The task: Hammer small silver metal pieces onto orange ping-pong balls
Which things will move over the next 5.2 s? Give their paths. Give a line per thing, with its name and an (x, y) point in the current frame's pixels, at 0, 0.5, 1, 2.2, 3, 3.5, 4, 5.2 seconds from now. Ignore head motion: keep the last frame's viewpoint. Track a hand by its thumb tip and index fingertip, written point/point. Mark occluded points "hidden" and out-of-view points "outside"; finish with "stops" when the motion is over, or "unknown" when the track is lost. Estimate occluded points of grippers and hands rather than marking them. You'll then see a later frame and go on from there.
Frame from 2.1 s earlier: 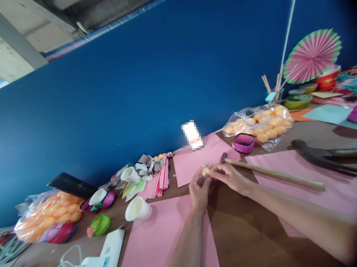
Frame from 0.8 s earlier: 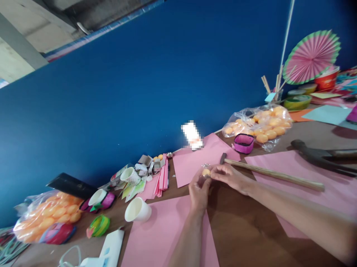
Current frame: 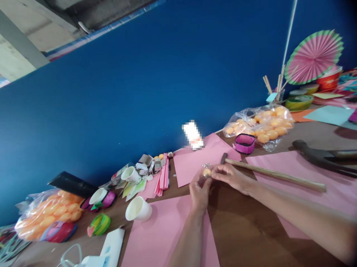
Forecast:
small hammer with light wooden handle: (268, 172) (268, 172) (268, 172) (268, 172) (263, 172) (255, 177) hidden (247, 191)
left hand: (212, 178)/(208, 168) (213, 178)/(209, 168) (212, 178)/(208, 167) (205, 175)/(204, 169) (206, 176)/(200, 168) (209, 176)/(200, 165) (211, 177)/(203, 166) (207, 175)/(205, 169)
right hand: (213, 174)/(214, 178) (213, 175)/(214, 174) (213, 174)/(213, 176) (212, 171)/(212, 171) (252, 166)/(253, 164) (254, 171)/(249, 170) unknown

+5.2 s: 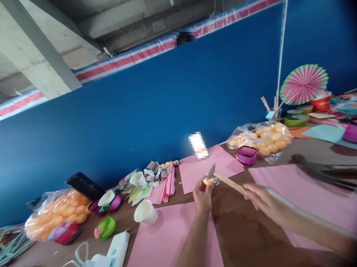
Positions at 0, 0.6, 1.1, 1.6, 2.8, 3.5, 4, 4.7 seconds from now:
small hammer with light wooden handle: (250, 195) (251, 192) (251, 193) (252, 197) (276, 181) stops
left hand: (213, 181)/(211, 176) (215, 182)/(208, 174) (215, 183)/(212, 176) (217, 184)/(212, 177) (204, 179)/(198, 174) (204, 180)/(200, 175) (211, 182)/(202, 174) (215, 183)/(208, 174)
right hand: (247, 191)/(249, 199) (246, 189)/(250, 200) (248, 191)/(251, 199) (249, 192)/(251, 202) (261, 175)/(251, 172) (220, 183)/(218, 186) (221, 182)/(218, 184) (220, 178)/(218, 179)

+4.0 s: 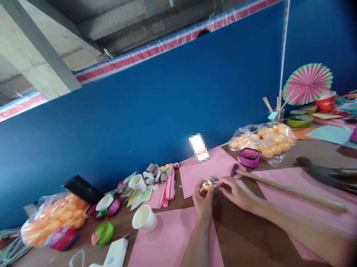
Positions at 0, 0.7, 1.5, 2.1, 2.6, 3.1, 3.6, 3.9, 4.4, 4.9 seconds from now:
orange ping-pong ball with silver studs: (207, 185) (213, 185) (215, 185) (215, 185) (216, 186) (218, 187) (215, 187) (214, 187) (211, 185) (213, 185)
left hand: (212, 187)/(202, 177) (217, 188)/(209, 178) (220, 188)/(215, 179) (220, 188)/(216, 179) (222, 190)/(219, 181) (222, 191)/(218, 181) (216, 187)/(213, 182) (210, 184)/(209, 180) (211, 185)/(207, 178) (215, 186)/(208, 177)
right hand: (222, 187)/(220, 188) (221, 182)/(220, 183) (221, 185)/(222, 187) (221, 185)/(221, 189) (222, 187)/(221, 187) (222, 186)/(223, 183) (219, 186)/(221, 187) (224, 176)/(222, 175) (224, 188)/(221, 191) (224, 185)/(223, 186)

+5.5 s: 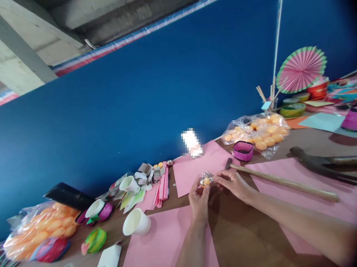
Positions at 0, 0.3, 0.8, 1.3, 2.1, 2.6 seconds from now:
left hand: (207, 185)/(199, 175) (210, 186)/(202, 175) (211, 187)/(206, 176) (212, 187)/(205, 175) (212, 187)/(206, 175) (212, 187)/(208, 177)

